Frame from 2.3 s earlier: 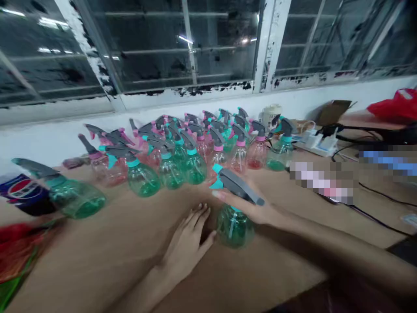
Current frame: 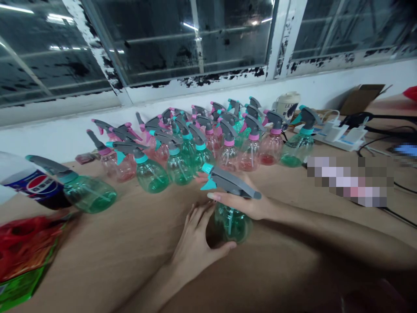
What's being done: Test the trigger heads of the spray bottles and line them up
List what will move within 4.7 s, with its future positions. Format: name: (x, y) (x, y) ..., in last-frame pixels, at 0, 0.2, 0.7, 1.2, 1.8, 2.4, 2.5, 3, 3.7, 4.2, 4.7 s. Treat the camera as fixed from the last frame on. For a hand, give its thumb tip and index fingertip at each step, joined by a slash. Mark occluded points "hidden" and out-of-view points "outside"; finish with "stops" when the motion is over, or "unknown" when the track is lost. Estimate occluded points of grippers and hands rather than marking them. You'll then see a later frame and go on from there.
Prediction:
left hand: (229, 242)/(217, 203) (229, 242)/(217, 204) (230, 243)/(218, 205) (228, 243)/(217, 205) (229, 244)/(217, 204) (205, 214)/(201, 192) (204, 211)/(201, 192) (207, 216)/(211, 206) stops
right hand: (211, 198)/(199, 184) (210, 197)/(202, 190) (211, 198)/(204, 188) (211, 202)/(200, 187) (211, 195)/(212, 196) (212, 204)/(204, 190) (212, 204)/(204, 190) (211, 200)/(212, 199) (211, 206)/(203, 193) (212, 204)/(211, 201) (212, 205)/(203, 193)

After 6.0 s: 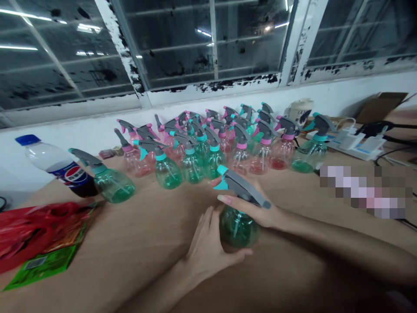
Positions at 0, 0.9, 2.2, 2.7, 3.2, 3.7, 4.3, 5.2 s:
green spray bottle with grey and teal trigger: (239, 216) (135, 194) (136, 174) (142, 170) stops
green spray bottle with grey and teal trigger: (166, 166) (161, 169) (197, 220) (227, 222) (254, 229) (240, 196) (245, 199) (246, 206)
left hand: (249, 250)/(227, 202) (134, 215)/(127, 199) (146, 187)/(123, 178) (234, 254)/(219, 215) (251, 273)/(233, 213) (225, 237)/(215, 204) (233, 248)/(222, 213) (232, 246)/(222, 209)
right hand: (221, 200)/(215, 187) (158, 178)/(168, 161) (181, 240)/(210, 203) (216, 236)/(225, 200) (237, 207)/(229, 193) (224, 182)/(218, 168) (230, 180)/(229, 182) (229, 192)/(222, 183)

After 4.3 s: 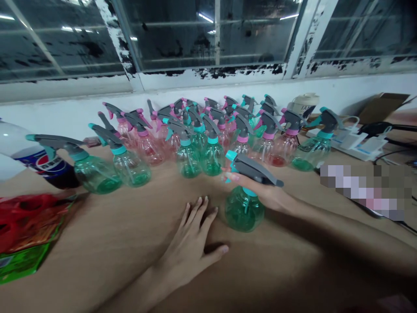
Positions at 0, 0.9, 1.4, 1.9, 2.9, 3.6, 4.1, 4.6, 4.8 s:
green spray bottle with grey and teal trigger: (245, 199) (254, 210) (248, 217) (249, 218) (256, 216) (257, 216) (255, 214) (252, 217) (250, 217)
left hand: (227, 250)/(217, 212) (226, 248)/(217, 207) (228, 248)/(217, 207) (227, 249)/(216, 208) (220, 229)/(214, 209) (219, 230)/(215, 214) (220, 232)/(215, 212) (222, 237)/(216, 211) (222, 236)/(215, 210)
right hand: (229, 177)/(227, 179) (228, 191)/(220, 181) (228, 194)/(221, 185) (228, 194)/(219, 179) (229, 191)/(222, 186) (227, 188)/(223, 188) (229, 189)/(221, 182) (230, 189)/(224, 192) (230, 191)/(221, 182)

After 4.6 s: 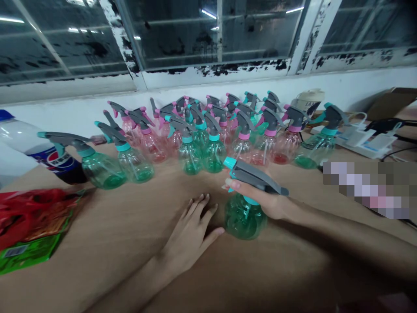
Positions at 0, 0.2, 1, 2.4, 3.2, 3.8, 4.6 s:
green spray bottle with grey and teal trigger: (246, 206) (244, 205) (190, 187) (155, 159) (158, 156) stops
green spray bottle with grey and teal trigger: (190, 151) (190, 151) (190, 151) (190, 151) (185, 157) (213, 215) (220, 226)
left hand: (222, 231)/(216, 207) (222, 231)/(216, 206) (205, 205)/(185, 184) (164, 180)/(153, 175) (163, 181)/(160, 178) (220, 241)/(213, 203) (225, 266)/(222, 201)
right hand: (229, 184)/(224, 187) (229, 185)/(221, 177) (169, 165)/(174, 158) (140, 156)/(165, 139) (173, 150)/(192, 151) (199, 225)/(215, 198) (198, 213)/(197, 198)

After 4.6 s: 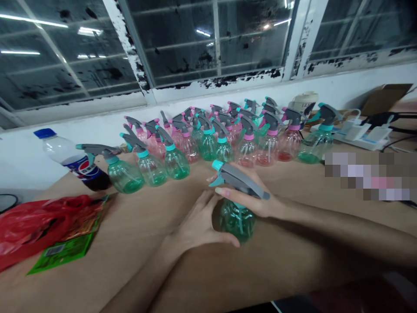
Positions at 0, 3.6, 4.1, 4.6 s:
right hand: (220, 196)/(217, 187) (220, 195)/(220, 186) (222, 192)/(217, 178) (223, 187)/(222, 181)

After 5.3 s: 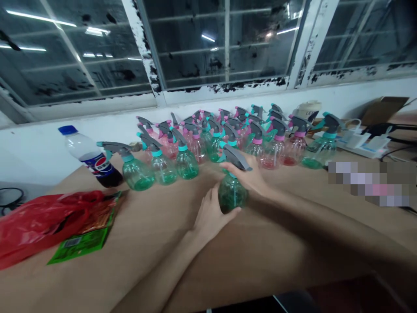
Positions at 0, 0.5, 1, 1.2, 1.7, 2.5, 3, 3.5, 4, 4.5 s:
green spray bottle with grey and teal trigger: (232, 185) (214, 171) (209, 156) stops
green spray bottle with grey and teal trigger: (233, 146) (233, 146) (233, 146) (233, 146) (230, 154) (242, 200) (254, 210) (263, 189) stops
left hand: (238, 209)/(222, 182) (220, 195)/(200, 176) (216, 195)/(203, 178) (218, 197)/(208, 179) (222, 201)/(214, 184) (250, 225)/(236, 190) (262, 245)/(246, 195) (239, 221)/(233, 189) (236, 212)/(234, 190) (237, 213)/(233, 190)
right hand: (220, 163)/(221, 159) (208, 175)/(220, 165) (203, 159)/(216, 149) (202, 157)/(216, 144) (229, 150)/(241, 141) (244, 206)/(244, 186) (238, 191)/(229, 182) (247, 175)/(242, 167) (249, 171)/(257, 176) (248, 174)/(240, 166)

